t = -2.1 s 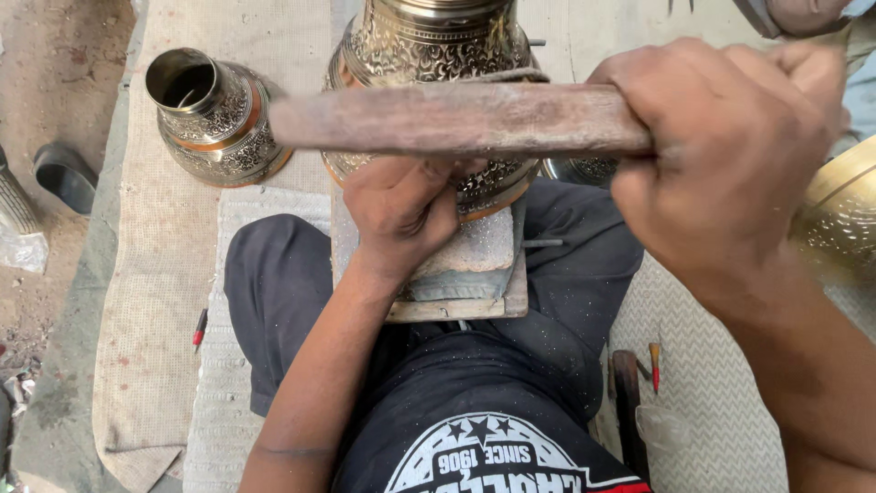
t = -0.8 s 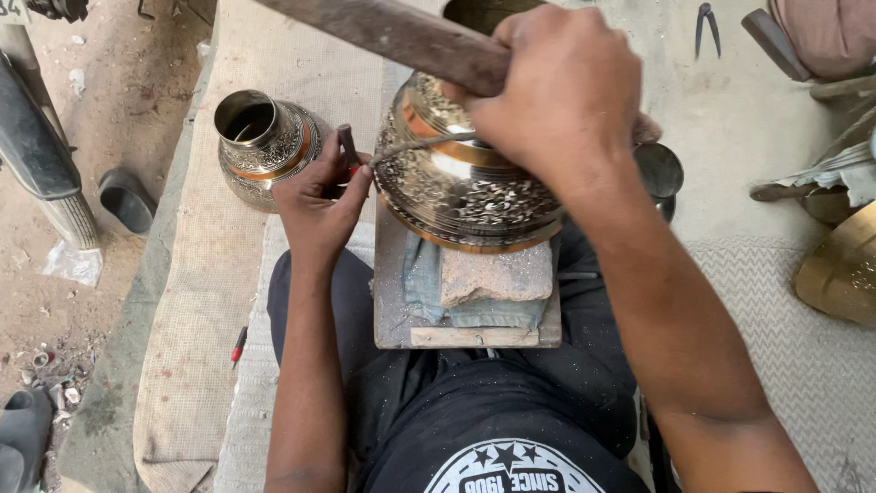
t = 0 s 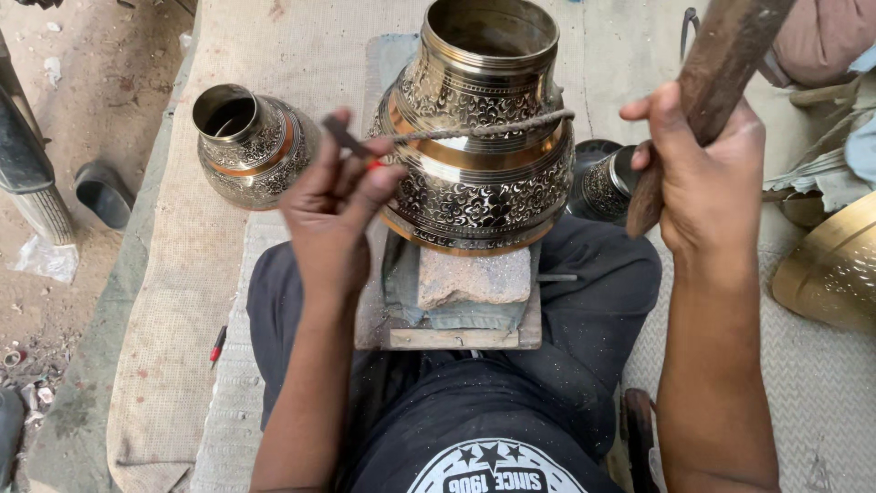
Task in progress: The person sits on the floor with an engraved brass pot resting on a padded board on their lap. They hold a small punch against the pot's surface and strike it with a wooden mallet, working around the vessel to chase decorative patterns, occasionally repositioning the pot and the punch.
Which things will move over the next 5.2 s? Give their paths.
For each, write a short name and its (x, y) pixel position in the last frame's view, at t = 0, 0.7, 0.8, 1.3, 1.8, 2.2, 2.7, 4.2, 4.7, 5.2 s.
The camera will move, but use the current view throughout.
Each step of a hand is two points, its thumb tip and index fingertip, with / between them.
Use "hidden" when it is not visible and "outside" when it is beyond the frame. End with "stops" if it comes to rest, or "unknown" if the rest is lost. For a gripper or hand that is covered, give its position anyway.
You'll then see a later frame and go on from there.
wooden mallet stick: (712, 75) (643, 116) (632, 123) (608, 95) (599, 143) (593, 138) (539, 149) (588, 187) (558, 144) (635, 161)
small metal punch with red band: (353, 145) (493, 180) (489, 178) (480, 166) (482, 191) (480, 188) hidden hidden (485, 198) (513, 212)
left hand: (388, 175)/(347, 121) (477, 194)/(495, 144) (468, 194)/(491, 145) (460, 192)/(482, 145) (464, 192)/(485, 142) (463, 195)/(485, 148) (462, 196)/(481, 161) (468, 203)/(500, 182) (465, 213)/(490, 195) (487, 214)/(524, 186)
right hand: (655, 89)/(666, 85) (687, 142)/(700, 81) (688, 142)/(676, 86) (716, 137)/(667, 72) (701, 147)/(655, 90) (668, 143)/(658, 99) (640, 158)/(623, 146) (654, 182)/(637, 174) (645, 201)/(619, 164) (679, 211)/(686, 184)

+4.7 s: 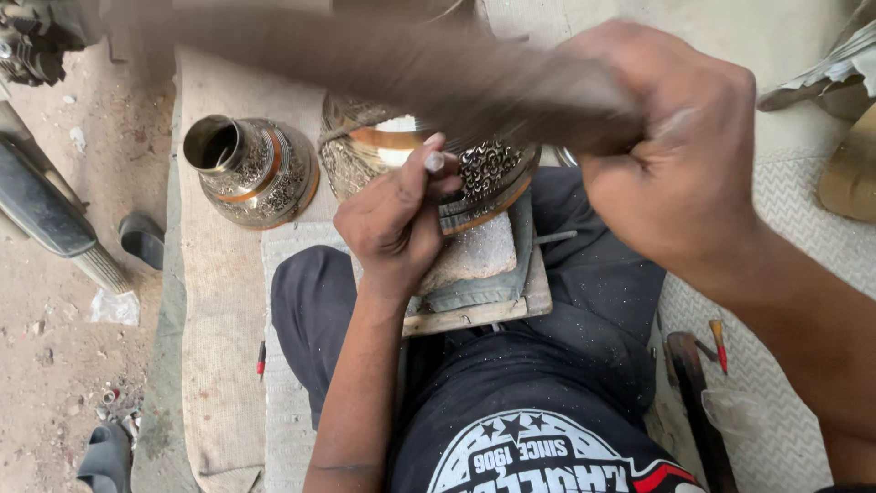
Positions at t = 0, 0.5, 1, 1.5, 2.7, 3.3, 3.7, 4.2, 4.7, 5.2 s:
wooden mallet stick: (479, 89) (589, 85) (662, 127) (584, 93) (562, 105) (588, 134) (701, 121) (631, 130) (703, 131) (596, 117)
small metal punch with red band: (435, 167) (468, 175) (471, 164) (473, 160) (494, 151) (532, 169) (532, 161) (529, 162) (532, 163) (525, 150)
left hand: (422, 187)/(436, 162) (446, 183)/(466, 144) (443, 183)/(467, 141) (439, 182)/(470, 139) (463, 188)/(502, 133) (483, 194)/(535, 154) (476, 186)/(530, 147) (486, 191)/(532, 147) (479, 183)/(536, 151) (476, 176)/(518, 143)
right hand: (594, 130)/(548, 94) (652, 130)/(650, 98) (631, 141)/(642, 121) (615, 148)/(615, 121) (607, 165)/(608, 150) (616, 181)/(640, 160) (605, 179)/(632, 159) (598, 191)/(624, 164) (599, 191)/(626, 171) (615, 184)/(626, 162)

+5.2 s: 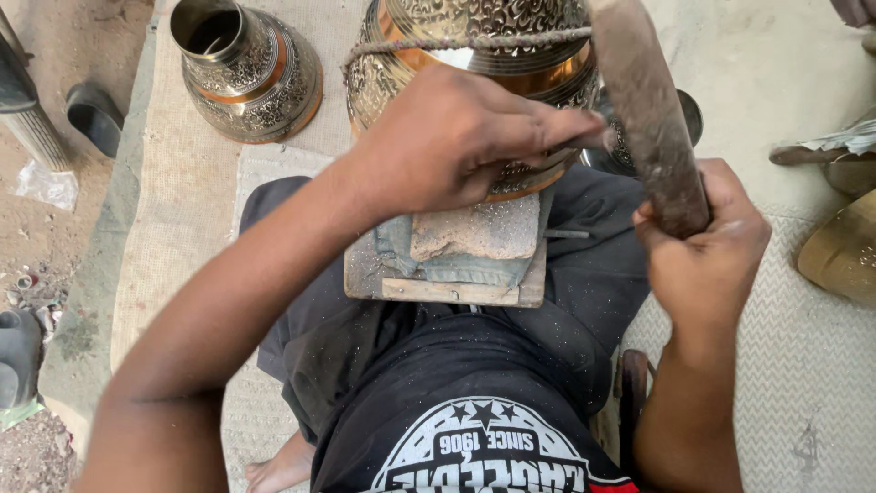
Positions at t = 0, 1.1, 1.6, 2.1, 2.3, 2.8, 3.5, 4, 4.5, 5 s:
wooden mallet stick: (654, 123) (633, 99) (823, 109) (623, 99) (662, 67) outside (745, 10) (665, 21) outside outside
small metal punch with red band: (589, 140) (566, 125) (581, 118) (567, 99) (562, 90) (547, 84) (552, 74) (560, 70) (561, 77) (462, 42)
left hand: (520, 153)/(587, 129) (504, 136)/(574, 106) (504, 136)/(574, 106) (499, 134)/(577, 94) (500, 123)/(570, 55) (499, 120)/(549, 62) (503, 118)/(557, 44) (499, 116)/(558, 58) (492, 117)/(562, 54) (476, 84)/outside
right hand: (648, 200)/(670, 180) (678, 153)/(693, 124) (674, 154)/(698, 119) (673, 159)/(693, 119) (728, 134)/(737, 86) (724, 99)/(765, 40) (714, 72)/(735, 1) (734, 73)/(742, 8) (717, 47)/outside (778, 43)/outside

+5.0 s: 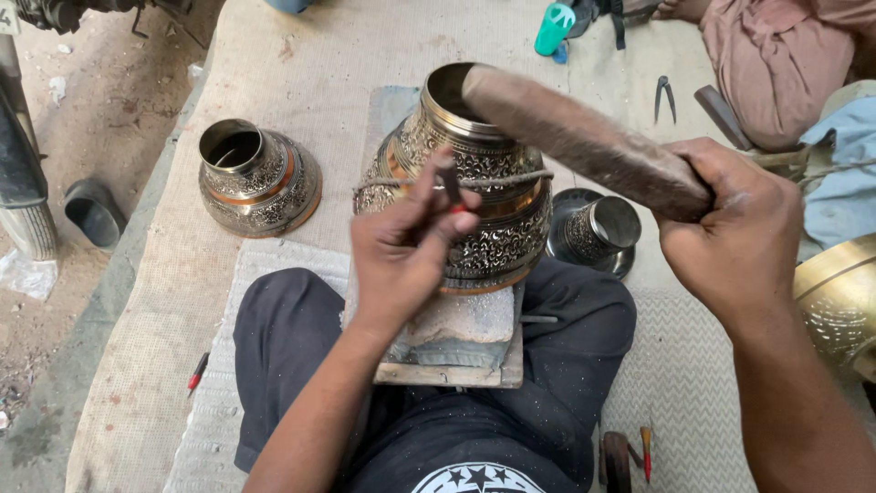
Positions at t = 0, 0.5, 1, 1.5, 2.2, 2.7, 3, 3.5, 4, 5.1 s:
wooden mallet stick: (602, 148) (650, 128) (561, 151) (568, 137) (582, 104) (638, 84) (586, 166) (676, 319) (614, 411) hidden
small metal punch with red band: (452, 189) (478, 201) (469, 203) (468, 192) (454, 208) (474, 202) (470, 202) (421, 419) outside (326, 244)
left hand: (462, 215)/(445, 153) (462, 225)/(477, 171) (457, 221)/(466, 171) (457, 219)/(467, 166) (453, 224)/(461, 178) (461, 220)/(480, 168) (456, 226)/(464, 179) (357, 429)/(362, 406) outside (354, 225)/(344, 219)
right hand: (663, 196)/(665, 158) (622, 153)/(620, 121) (651, 148)/(612, 115) (636, 156)/(611, 117) (655, 188)/(623, 136) (641, 156)/(627, 111) (649, 192)/(622, 151) (651, 352)/(658, 339) (595, 421)/(620, 414) (595, 435)/(619, 423)

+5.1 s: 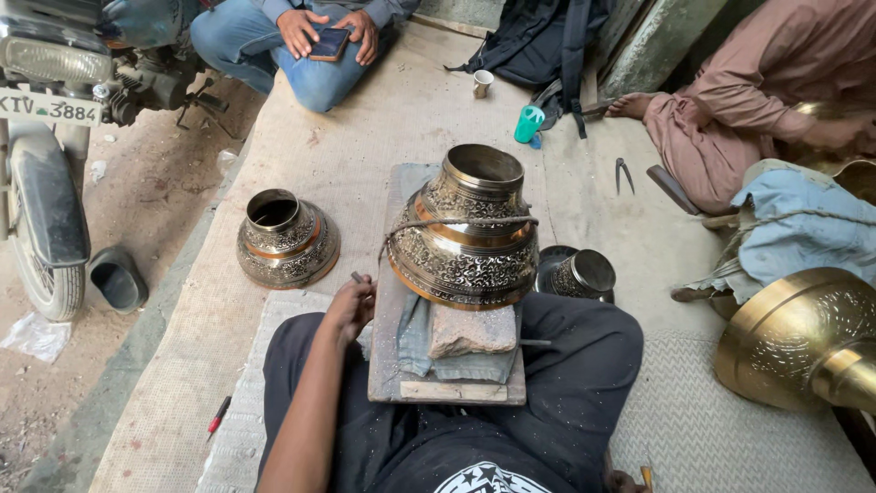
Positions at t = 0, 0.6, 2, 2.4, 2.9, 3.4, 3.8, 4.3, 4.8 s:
small metal punch with red band: (360, 282) (303, 176) (364, 323) (344, 334) (333, 353) (343, 353) (352, 347) (366, 302) (367, 325)
large engraved brass pot: (465, 230) (465, 230) (546, 181) (515, 329) (474, 388) (472, 392) (471, 384) (472, 346) (475, 361)
thin rope loop: (458, 222) (420, 207) (459, 313) (386, 310) (381, 310) (369, 320) (376, 318) (450, 305) (521, 293)
left hand: (383, 267)/(376, 261) (345, 162)/(319, 182) (398, 325)/(363, 337) (377, 328)/(349, 344) (363, 328)/(344, 351) (352, 326)/(353, 344) (361, 325)/(364, 344) (377, 286)/(374, 303) (375, 299)/(380, 311)
right hand: (595, 462)/(616, 452) (636, 413)/(657, 407) (549, 166)/(602, 120) (526, 379)/(607, 331) outside/(506, 467) (573, 341)/(558, 314) (556, 326)/(535, 308) (550, 301)/(532, 289) (557, 333)/(540, 308)

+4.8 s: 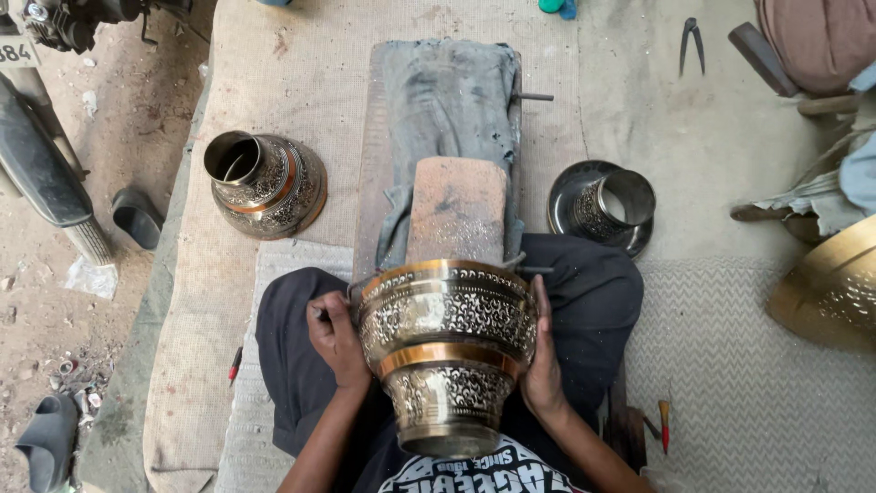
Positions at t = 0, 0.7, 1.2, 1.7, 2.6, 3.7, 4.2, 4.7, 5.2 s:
wooden mallet stick: (616, 411) (616, 411) (624, 412) (687, 376) (571, 398) (657, 386) (583, 383) (685, 361) (589, 361)
small metal punch with red band: (323, 315) (314, 266) (421, 265) (543, 335) (531, 356) (539, 356) (528, 351) (535, 349) (522, 353)
left hand: (328, 285)/(340, 294) (326, 278)/(325, 256) (429, 299)/(426, 248) (513, 360)/(562, 320) (493, 369)/(563, 353) (492, 370)/(552, 345) (498, 365)/(556, 340) (483, 359)/(544, 340) (474, 357)/(526, 343)
right hand: (550, 312)/(537, 271) (645, 376)/(672, 378) (630, 388)/(653, 392) (662, 392)/(668, 372) (611, 433)/(629, 404) (618, 419)/(640, 396) (621, 409)/(639, 388) (623, 390)/(647, 370) (627, 384)/(641, 356)

